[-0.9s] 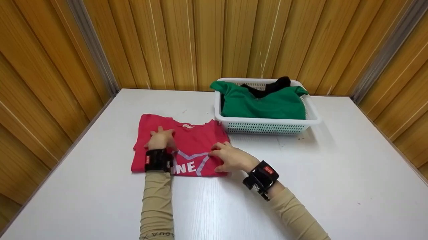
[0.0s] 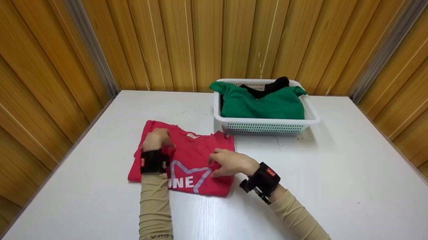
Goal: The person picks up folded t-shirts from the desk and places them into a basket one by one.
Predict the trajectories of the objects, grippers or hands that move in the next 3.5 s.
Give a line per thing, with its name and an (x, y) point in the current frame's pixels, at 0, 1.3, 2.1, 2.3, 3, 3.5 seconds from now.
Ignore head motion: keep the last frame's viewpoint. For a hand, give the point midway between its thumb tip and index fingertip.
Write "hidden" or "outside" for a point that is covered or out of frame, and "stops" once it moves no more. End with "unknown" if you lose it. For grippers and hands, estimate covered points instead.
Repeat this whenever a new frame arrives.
folded pink t-shirt with star print: (185, 160) (188, 161) (187, 160) (186, 160) (181, 151) (187, 136)
left hand: (175, 145) (157, 148) (158, 145) (157, 144) (149, 136) (149, 124)
right hand: (216, 174) (227, 162) (221, 159) (220, 156) (214, 141) (225, 127)

